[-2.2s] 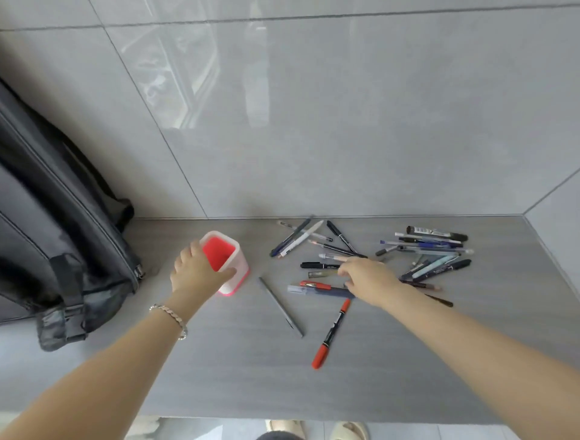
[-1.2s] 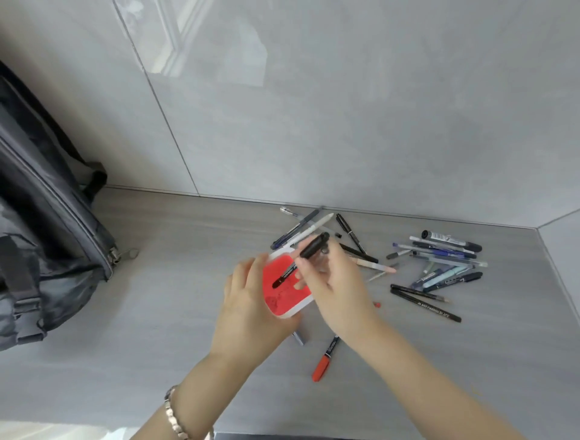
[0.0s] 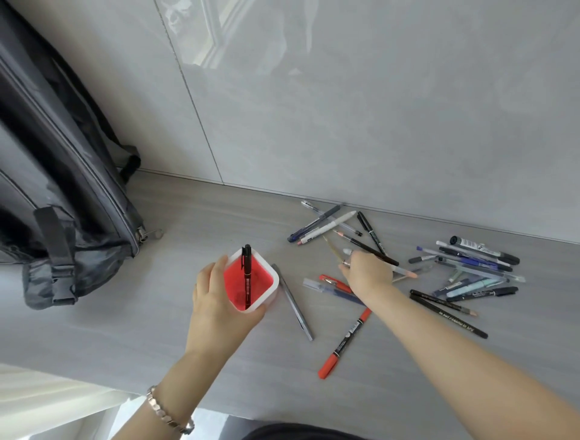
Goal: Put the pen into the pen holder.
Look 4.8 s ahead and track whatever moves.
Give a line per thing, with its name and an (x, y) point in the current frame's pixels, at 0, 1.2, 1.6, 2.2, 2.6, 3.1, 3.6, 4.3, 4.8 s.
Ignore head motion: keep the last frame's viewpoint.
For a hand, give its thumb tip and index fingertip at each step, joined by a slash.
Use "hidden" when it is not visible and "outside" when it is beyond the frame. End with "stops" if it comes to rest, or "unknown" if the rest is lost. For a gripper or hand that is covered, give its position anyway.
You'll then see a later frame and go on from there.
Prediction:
white and red pen holder: (251, 282) (245, 285) (245, 285) (245, 285) (245, 285) (244, 286) (237, 286) (382, 327) (467, 354)
slim black marker: (246, 275) (246, 275) (246, 275) (246, 275) (246, 275) (242, 273) (239, 274) (385, 323) (470, 351)
gold pen with translucent cap: (335, 251) (346, 277) (353, 281) (251, 239) (241, 279) (249, 290) (246, 293) (378, 342) (451, 367)
red-capped marker: (345, 342) (345, 342) (345, 342) (345, 342) (328, 342) (317, 304) (302, 308) (397, 325) (487, 354)
silver-gray pen: (294, 303) (294, 303) (294, 303) (294, 303) (294, 303) (294, 303) (287, 294) (388, 313) (496, 338)
left hand: (270, 303)/(226, 252) (315, 294)/(340, 299) (319, 298)/(343, 305) (262, 255)/(262, 249) (242, 283)/(243, 258) (262, 310)/(224, 257) (262, 314)/(221, 258) (381, 368)/(362, 285) (374, 327)/(398, 274)
right hand: (344, 262)/(355, 265) (381, 254)/(379, 243) (371, 263)/(369, 254) (349, 297)/(345, 268) (355, 346)/(333, 322) (328, 307)/(321, 301) (314, 310)/(304, 312) (404, 318)/(428, 282) (434, 393)/(474, 336)

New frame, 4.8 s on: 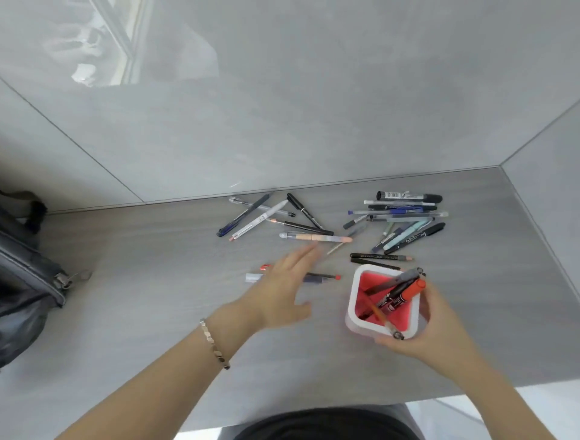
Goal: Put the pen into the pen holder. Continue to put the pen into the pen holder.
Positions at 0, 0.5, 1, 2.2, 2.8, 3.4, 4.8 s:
white and red pen holder: (382, 302) (366, 297) (348, 295) (348, 292) (352, 300) (339, 290) (324, 278)
slim black marker: (388, 298) (377, 289) hidden hidden hidden hidden hidden
gold pen with translucent cap: (382, 317) (362, 308) (346, 311) (351, 310) (360, 315) (359, 310) (341, 295)
red-capped marker: (404, 296) (388, 292) (364, 285) (370, 288) (370, 286) (362, 275) (343, 262)
silver-gray pen: (395, 280) (382, 278) (355, 277) (368, 272) (367, 269) (348, 266) hidden
red pen and blue-gray pen bunch: (297, 275) (283, 282) (328, 295) (339, 273) (348, 286) (335, 266) (317, 251)
peach pen and black pencil bunch: (310, 232) (310, 232) (310, 232) (273, 228) (345, 281) (326, 288) hidden
navy pen and white pen bunch: (251, 218) (251, 218) (251, 218) (251, 218) (251, 218) (251, 218) (286, 273)
left hand: (312, 302)/(323, 245) (266, 300)/(261, 291) (306, 280)/(306, 279) (251, 243)/(252, 258) (329, 269)/(337, 261) (315, 254)/(322, 230) (262, 259)/(256, 266)
right hand: (372, 346)/(392, 283) (354, 332)/(380, 274) (332, 329)/(352, 268) (337, 326)/(358, 277) (336, 328)/(358, 266) (325, 325)/(350, 263) (313, 309)/(332, 250)

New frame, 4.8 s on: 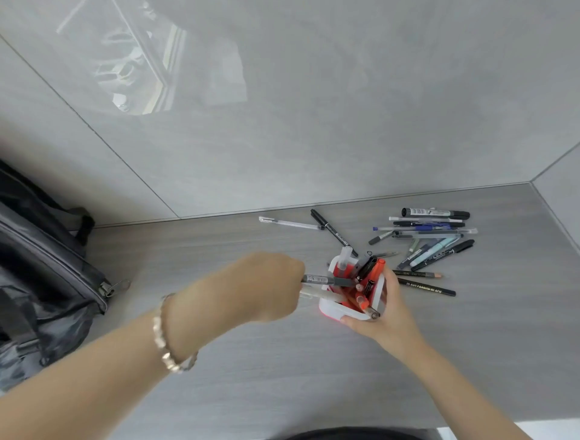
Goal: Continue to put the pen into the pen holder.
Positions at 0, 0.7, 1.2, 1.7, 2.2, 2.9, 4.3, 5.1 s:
gold pen with translucent cap: (370, 310) (366, 308) (364, 305) (362, 305) (362, 304) (363, 306) (354, 308) (358, 291)
red-capped marker: (372, 277) (373, 273) (380, 269) (380, 268) (378, 268) (378, 268) (376, 271) (355, 263)
navy pen and white pen bunch: (317, 286) (344, 291) (342, 289) (336, 284) (338, 283) (339, 291) hidden (323, 296)
clear white pen and black marker bunch: (315, 227) (315, 227) (315, 227) (311, 236) (341, 239) (318, 268) (363, 266) (347, 266)
left hand: (294, 272)/(288, 278) (336, 287)/(339, 246) (342, 250)/(354, 221) (270, 238)/(276, 233) (313, 225)/(322, 223) (297, 276)/(320, 270) (356, 272)/(358, 247) (354, 326)/(338, 260)
right hand: (341, 323)/(359, 265) (341, 319)/(361, 263) (338, 321)/(357, 266) (342, 320)/(359, 272) (341, 319)/(361, 265) (343, 320)/(357, 273) (344, 319)/(361, 275) (433, 299)/(424, 278)

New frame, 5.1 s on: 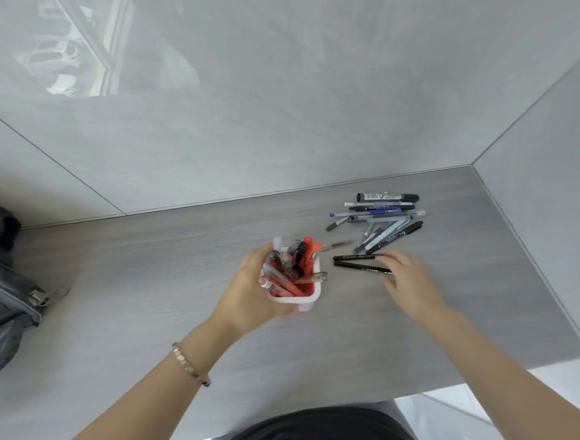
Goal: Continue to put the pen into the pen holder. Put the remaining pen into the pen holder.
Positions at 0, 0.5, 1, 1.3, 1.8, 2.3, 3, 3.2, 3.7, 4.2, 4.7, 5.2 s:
white and red pen holder: (295, 281) (246, 275) (250, 277) (240, 276) (249, 275) (249, 275) (298, 257) (310, 250) (294, 260) (293, 263) (292, 261) (288, 259)
gold pen with translucent cap: (310, 279) (259, 262) (264, 257) (263, 259) (263, 263) (262, 264) (310, 241) (326, 234) (311, 246) (308, 249) hidden hidden
red-capped marker: (306, 250) (239, 242) (243, 243) (248, 236) (248, 241) (247, 241) (303, 215) (308, 213) (294, 226) stops
navy pen and white pen bunch: (275, 286) (228, 284) (233, 284) (234, 285) (233, 285) (232, 286) (286, 270) (292, 263) hidden hidden hidden hidden
pair of black pencils: (364, 263) (362, 275) (266, 269) (240, 263) hidden hidden hidden hidden hidden hidden hidden hidden
clear pen: (332, 246) (332, 246) (332, 246) (332, 246) (312, 250) (310, 216) (315, 253) hidden hidden hidden hidden hidden
light blue pen and black marker bunch: (391, 235) (391, 235) (391, 235) (391, 235) (391, 235) (391, 235) (391, 235) (391, 235) (393, 244) (401, 221) (317, 249) (300, 253)
left hand: (307, 313)/(290, 249) (263, 293)/(233, 259) (267, 295)/(228, 254) (265, 298)/(227, 253) (262, 295)/(226, 248) (262, 297)/(226, 250) (327, 280)/(293, 237) (329, 271)/(296, 222) (315, 281)/(286, 237) (306, 283)/(275, 236) stops
right hand: (386, 280)/(378, 260) (366, 289)/(368, 290) (275, 255)/(285, 265) (240, 254)/(246, 256) (336, 246)/(332, 233) (320, 217)/(313, 218) (324, 251)/(317, 241) (379, 231)/(371, 221) (391, 232)/(412, 224) (393, 211)/(395, 210) (311, 233)/(317, 222) (291, 256)/(301, 212)

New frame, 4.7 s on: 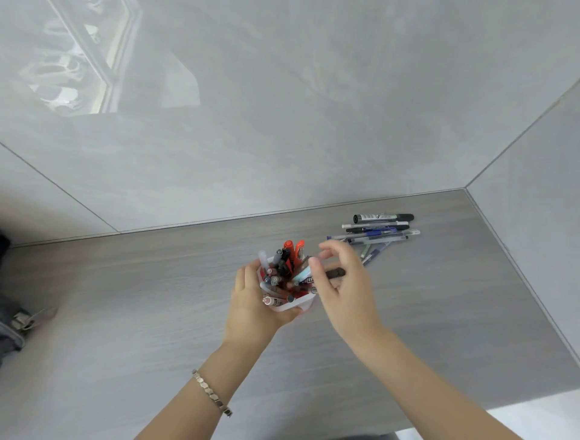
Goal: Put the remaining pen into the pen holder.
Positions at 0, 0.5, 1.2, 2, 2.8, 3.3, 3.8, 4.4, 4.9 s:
light blue pen and black marker bunch: (314, 274) (297, 277) (300, 276) (299, 277) (299, 276) (298, 275) (299, 275) (298, 275) hidden
translucent gray pen: (381, 238) (381, 238) (377, 244) (327, 283) (316, 282) (309, 282) (310, 283) (309, 281) hidden
dark blue pen with clear cap: (372, 255) (372, 255) (372, 255) (372, 255) (372, 255) (372, 255) (346, 307) (364, 283) (378, 281)
green and white pen: (365, 251) (365, 251) (365, 251) (365, 251) (365, 251) (365, 251) (374, 269) (384, 291) (433, 248)
slim black twin-tip marker: (377, 229) (377, 229) (377, 229) (377, 229) (377, 229) (377, 229) (399, 280) (428, 267) (428, 267)
clear pen with blue cap: (363, 235) (363, 235) (363, 235) (363, 235) (363, 235) (352, 236) (354, 275) (374, 273) (374, 273)
left hand: (305, 308)/(269, 259) (306, 306)/(271, 260) (316, 303)/(271, 259) (307, 305)/(272, 260) (307, 301)/(270, 273) (306, 304)/(272, 269) (304, 306)/(270, 270) (304, 309)/(271, 269) (303, 289)/(265, 226)
right hand: (308, 259)/(314, 247) (287, 283)/(298, 237) (396, 248)/(390, 240) (348, 274)/(353, 287) (265, 269)/(280, 222) (387, 267)/(368, 251) (373, 320)/(371, 303) (401, 311)/(400, 296) (405, 273)/(407, 276)

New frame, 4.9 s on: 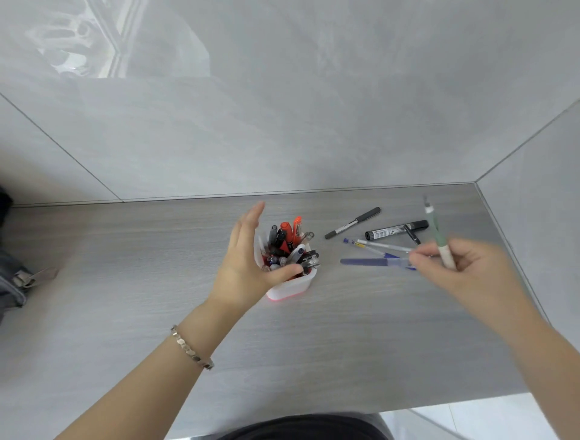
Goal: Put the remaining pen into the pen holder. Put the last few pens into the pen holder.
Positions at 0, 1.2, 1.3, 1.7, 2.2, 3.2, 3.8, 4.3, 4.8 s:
dark blue pen with clear cap: (379, 262) (307, 257) (307, 257) (307, 257) (307, 257) hidden hidden hidden hidden
green and white pen: (439, 236) (348, 272) (340, 268) (317, 269) (292, 269) hidden hidden hidden hidden
slim black twin-tip marker: (414, 238) (414, 238) (414, 238) (414, 238) (425, 246) (319, 244) (376, 276) (311, 249) (305, 264)
thin white pen: (387, 246) (387, 246) (387, 246) (387, 246) (387, 246) (311, 249) (306, 256) (308, 256) (311, 256)
left hand: (302, 268)/(268, 202) (302, 241)/(305, 239) (298, 236)/(305, 228) (285, 229)/(299, 218) (283, 230)/(297, 223) (292, 243)/(296, 229) (297, 278)/(276, 215) (296, 279)/(280, 223) (296, 280)/(283, 227)
right hand: (406, 259)/(408, 263) (368, 280)/(367, 283) (346, 270)/(349, 271) (303, 262)/(291, 242) (424, 261)/(429, 252) (307, 247)/(309, 234) (376, 283)/(378, 280) (297, 238)/(298, 231) (373, 263)/(398, 215)

